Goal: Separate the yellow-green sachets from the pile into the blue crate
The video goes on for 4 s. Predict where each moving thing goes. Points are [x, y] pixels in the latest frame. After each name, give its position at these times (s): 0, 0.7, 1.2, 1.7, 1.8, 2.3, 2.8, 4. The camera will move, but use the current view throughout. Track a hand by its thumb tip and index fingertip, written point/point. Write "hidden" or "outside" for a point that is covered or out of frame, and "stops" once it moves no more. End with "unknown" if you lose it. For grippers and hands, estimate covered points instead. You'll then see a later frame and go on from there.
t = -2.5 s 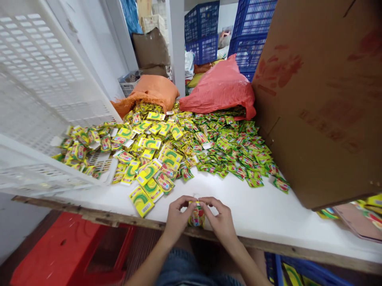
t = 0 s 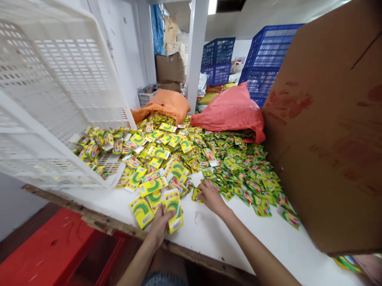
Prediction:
yellow-green candy box: [173, 211] [189, 213] [198, 222] [197, 223] [198, 223] [196, 221] [200, 229] [196, 231]
small yellow sachet: [198, 195] [217, 221] [212, 214] [206, 214] [206, 214] [204, 211] [208, 214] hidden
left hand: [176, 209]/[173, 204] [200, 219]/[194, 211] [199, 226]/[196, 215] [199, 227]/[195, 216] [200, 228]/[196, 216] [199, 226]/[194, 212] [208, 232]/[201, 222] [206, 232]/[206, 224]
right hand: [199, 196]/[197, 192] [216, 217]/[221, 222] [211, 210]/[213, 214] [206, 216]/[205, 209] [207, 221]/[206, 211] [205, 215]/[208, 213] [209, 218]/[211, 221] [200, 222]/[198, 225]

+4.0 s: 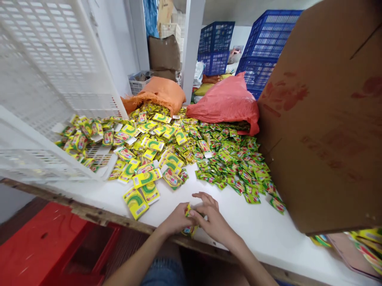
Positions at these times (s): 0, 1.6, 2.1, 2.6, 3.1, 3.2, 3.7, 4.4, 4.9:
yellow-green candy box: [190, 221] [194, 223] [197, 228] hidden hidden hidden hidden hidden hidden
yellow-green candy box: [173, 178] [173, 178] [173, 178] [169, 183] [161, 195] [163, 195] [169, 200] [170, 208] [171, 206]
small yellow sachet: hidden hidden hidden hidden hidden hidden [219, 198] [231, 212] [237, 214]
left hand: [201, 221]/[201, 213] [195, 208]/[196, 210] [201, 220]/[202, 217] [179, 195]/[178, 185] [167, 202]/[164, 186] [166, 200]/[161, 186] [170, 198]/[166, 192] [176, 205]/[176, 199] [178, 207]/[179, 203]
right hand: [195, 212]/[193, 215] [200, 210]/[196, 211] [206, 220]/[202, 216] [237, 239]/[233, 233] [183, 163]/[187, 151] [182, 165]/[184, 156] [219, 194]/[216, 192] [230, 215]/[231, 208] [201, 196]/[201, 199]

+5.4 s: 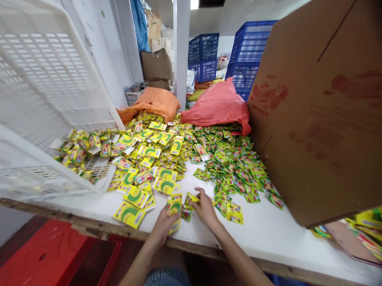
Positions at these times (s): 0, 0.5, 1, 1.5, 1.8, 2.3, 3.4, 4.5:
yellow-green candy box: [174, 213] [192, 212] [202, 223] [204, 217] [206, 217] [194, 223] [192, 225] hidden
small yellow sachet: [192, 200] [220, 202] [213, 218] [206, 208] [208, 209] hidden hidden hidden
left hand: [181, 212]/[181, 205] [197, 220]/[191, 202] [201, 229]/[202, 212] [210, 227]/[200, 208] [211, 227]/[206, 214] [199, 218]/[192, 204] [192, 212]/[194, 211] [162, 191]/[170, 182]
right hand: [193, 202]/[194, 194] [217, 205]/[217, 198] [211, 219]/[209, 213] [212, 211]/[213, 208] [214, 209]/[214, 212] [204, 215]/[201, 209] [198, 212]/[196, 212] unknown

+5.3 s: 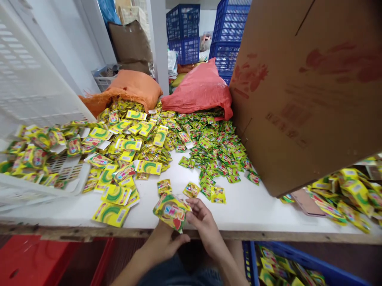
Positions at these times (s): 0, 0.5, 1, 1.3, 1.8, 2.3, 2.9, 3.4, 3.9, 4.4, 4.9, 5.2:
yellow-green candy box: [171, 212] [177, 256] [174, 218] [174, 210] [179, 212] [181, 208] [176, 213] [176, 214] [173, 217] stops
small yellow sachet: [218, 195] [218, 195] [221, 194] [206, 189] [186, 189] [185, 201] [177, 201] hidden hidden hidden hidden hidden
left hand: [187, 237]/[189, 212] [183, 228]/[193, 238] [182, 215]/[184, 207] [185, 207]/[183, 204] [190, 217]/[188, 208] [191, 217]/[188, 212] [189, 216]/[188, 212] [185, 212]/[182, 201] [173, 209]/[175, 205] [171, 207]/[174, 204] stops
right hand: [188, 212]/[188, 202] [191, 221]/[188, 225] [220, 196]/[220, 194] [206, 191]/[207, 185] [190, 193]/[188, 186] [190, 201]/[180, 201] [181, 196]/[181, 197] [186, 208]/[186, 205] [182, 205]/[177, 202] [179, 208]/[175, 206] stops

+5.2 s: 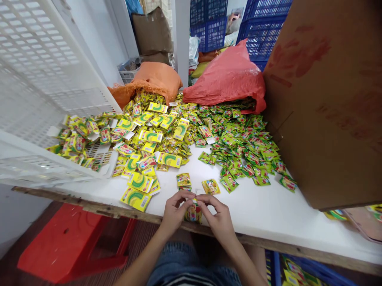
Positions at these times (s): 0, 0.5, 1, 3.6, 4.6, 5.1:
yellow-green candy box: [170, 160] [170, 160] [170, 160] [165, 204] [202, 203] [204, 205]
small yellow sachet: [183, 180] [183, 180] [183, 180] hidden [216, 196] [214, 200]
left hand: [192, 200]/[194, 199] [192, 203]/[190, 192] [192, 203]/[187, 194] [168, 195]/[168, 187] [209, 210]/[203, 194] [207, 210]/[204, 195]

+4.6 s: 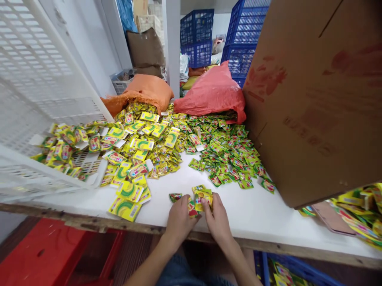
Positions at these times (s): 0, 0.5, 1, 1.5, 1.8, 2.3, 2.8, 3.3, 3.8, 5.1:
yellow-green candy box: [191, 207] [193, 209] [194, 207] [191, 207] [192, 214] [192, 216] [192, 215] [198, 215] hidden hidden
yellow-green candy box: [130, 191] [130, 191] [130, 191] [130, 191] [130, 191] [130, 191] [130, 191] [130, 191] [130, 191] [153, 197]
left hand: [198, 215]/[192, 199] [196, 214]/[193, 200] [198, 211]/[193, 197] [195, 208]/[187, 192] [194, 209]/[194, 203] [192, 205]/[195, 203] [194, 199]/[195, 198] [194, 208]/[195, 197] [194, 208]/[196, 206] [162, 195]/[162, 193]
right hand: [203, 199]/[204, 200] [203, 205]/[203, 205] [200, 199]/[200, 197] [199, 204]/[201, 196] [200, 206]/[201, 200] [199, 207]/[195, 203] [198, 199]/[196, 200] [206, 205]/[200, 203] [323, 273]/[323, 280] [184, 199]/[182, 195]

